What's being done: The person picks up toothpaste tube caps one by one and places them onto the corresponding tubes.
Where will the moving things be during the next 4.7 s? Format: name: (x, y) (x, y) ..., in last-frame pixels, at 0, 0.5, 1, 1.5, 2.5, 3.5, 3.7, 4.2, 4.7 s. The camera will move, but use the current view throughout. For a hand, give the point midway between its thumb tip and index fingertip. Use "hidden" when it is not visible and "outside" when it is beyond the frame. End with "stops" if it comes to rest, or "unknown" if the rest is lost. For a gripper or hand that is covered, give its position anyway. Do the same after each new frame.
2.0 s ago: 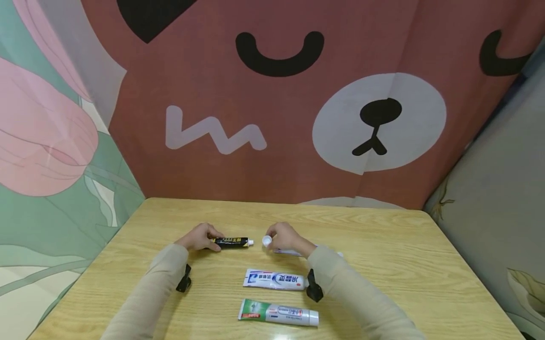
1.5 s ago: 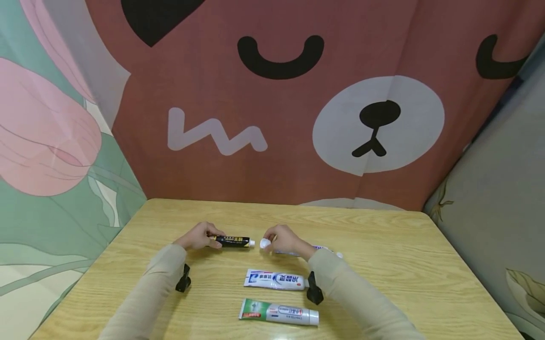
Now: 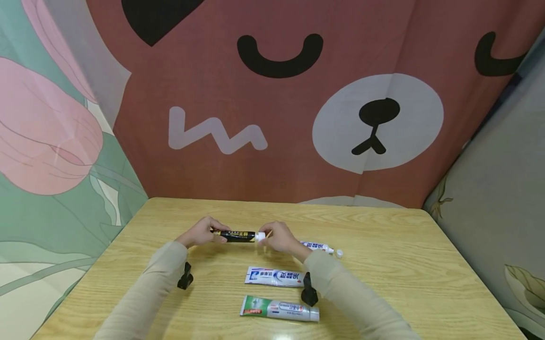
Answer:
right hand: (260, 239) (259, 240) (261, 231) (261, 235) (264, 236) (261, 227) (261, 233) (259, 233) (260, 239)

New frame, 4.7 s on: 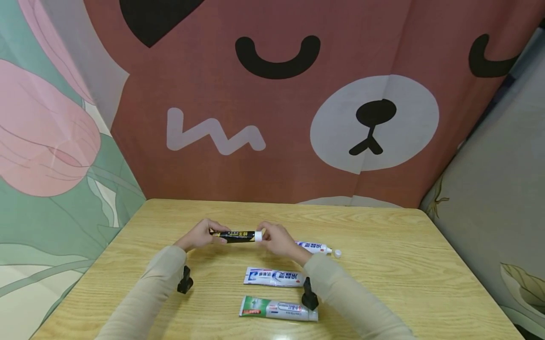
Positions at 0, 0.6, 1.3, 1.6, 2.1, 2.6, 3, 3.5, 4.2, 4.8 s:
left hand: (232, 237) (231, 237) (232, 240) (232, 242) (233, 238) (238, 234) (247, 237) (260, 240) (285, 239) (300, 240)
right hand: (258, 239) (259, 240) (258, 242) (259, 245) (261, 242) (269, 241) (276, 243) (288, 248) (312, 246) (330, 245)

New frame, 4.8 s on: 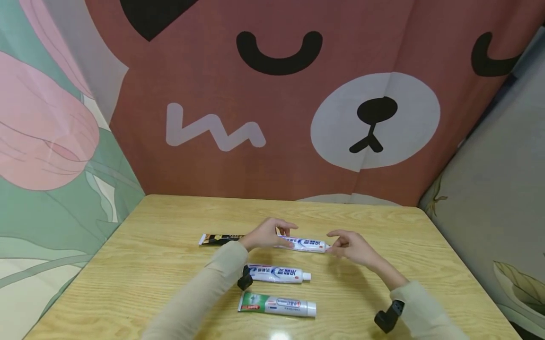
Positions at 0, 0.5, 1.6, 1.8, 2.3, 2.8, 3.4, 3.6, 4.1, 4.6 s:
small white cap: (336, 250) (336, 250) (337, 250) (337, 250) (337, 249) (338, 246) (339, 240) stops
right hand: (330, 243) (336, 243) (335, 252) (335, 252) (335, 252) (336, 247) (340, 242) stops

